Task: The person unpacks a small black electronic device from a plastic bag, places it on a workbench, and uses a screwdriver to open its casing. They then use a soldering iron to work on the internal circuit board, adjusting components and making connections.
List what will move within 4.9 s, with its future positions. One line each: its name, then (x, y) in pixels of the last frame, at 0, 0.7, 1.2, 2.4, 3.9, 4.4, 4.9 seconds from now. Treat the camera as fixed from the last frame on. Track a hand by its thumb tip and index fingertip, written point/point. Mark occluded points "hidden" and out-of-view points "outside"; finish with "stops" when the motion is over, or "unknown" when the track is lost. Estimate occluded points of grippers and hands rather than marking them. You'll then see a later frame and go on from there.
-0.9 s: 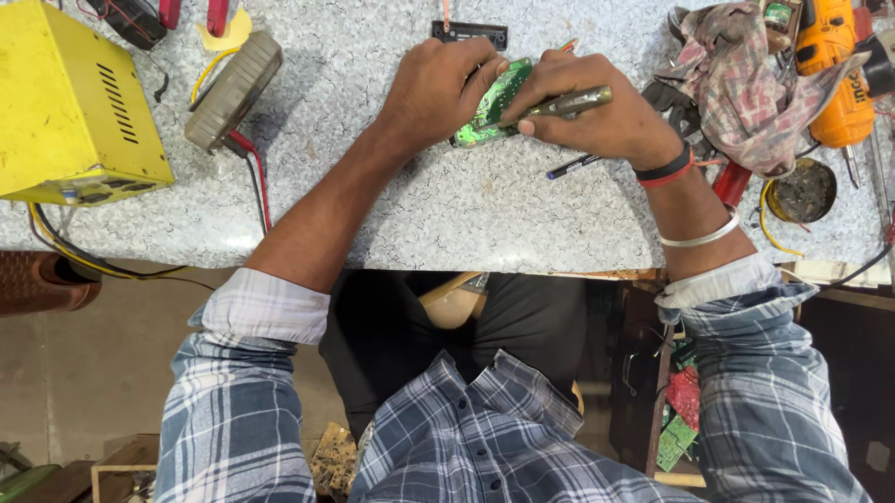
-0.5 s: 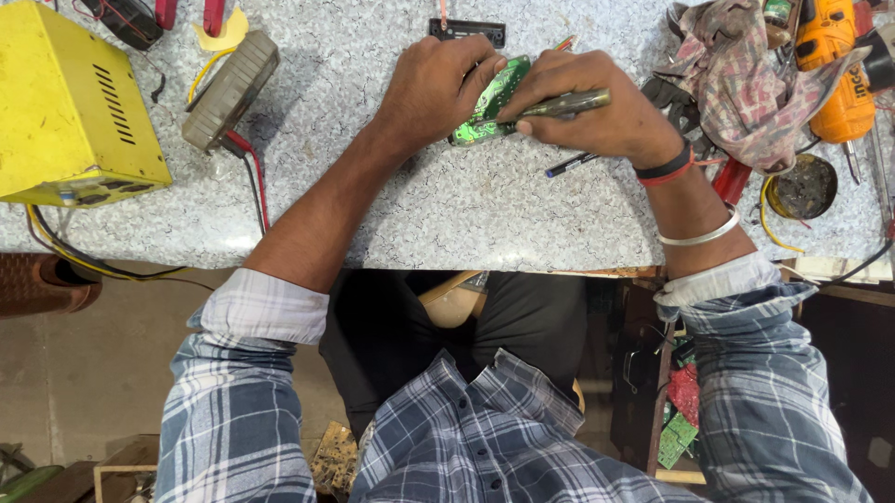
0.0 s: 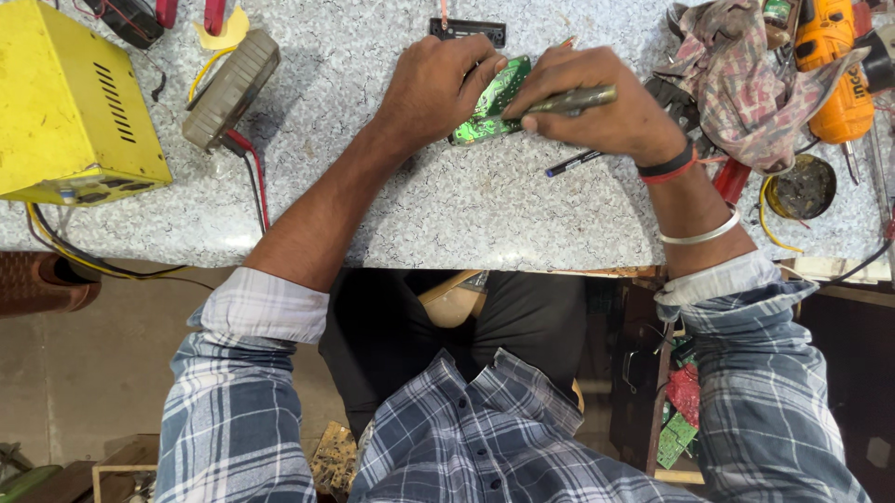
green circuit board: (491, 103) (490, 103) (490, 104) (489, 105) (487, 104) (487, 105) (472, 126)
left hand: (503, 62)/(489, 68) (503, 63)/(490, 68) (503, 64)/(492, 68) (500, 65)/(488, 67) (501, 64)/(488, 68) (494, 66)/(483, 70) (488, 78)/(480, 84)

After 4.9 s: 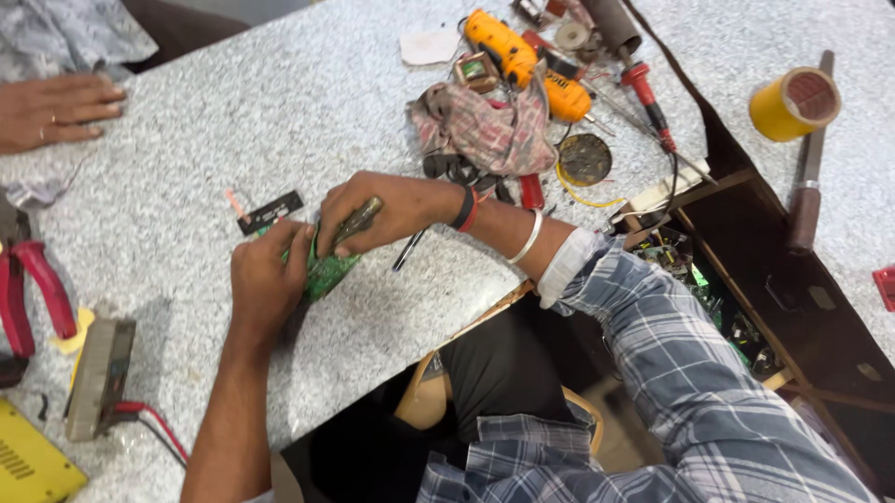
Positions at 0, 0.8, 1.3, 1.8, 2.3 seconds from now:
green circuit board: (322, 265) (317, 259) (302, 239) (311, 229) (298, 212)
olive-handled screwdriver: (355, 222) (359, 222) (335, 172) (340, 190) (340, 173)
left hand: (308, 227)/(308, 233) (309, 226)/(308, 231) (298, 230)/(286, 219) (314, 250)/(291, 201) (290, 233)/(261, 192)
right hand: (343, 259)/(328, 256) (342, 257)/(325, 254) (317, 200)/(290, 178) (322, 222)/(310, 199) (316, 203)/(312, 181)

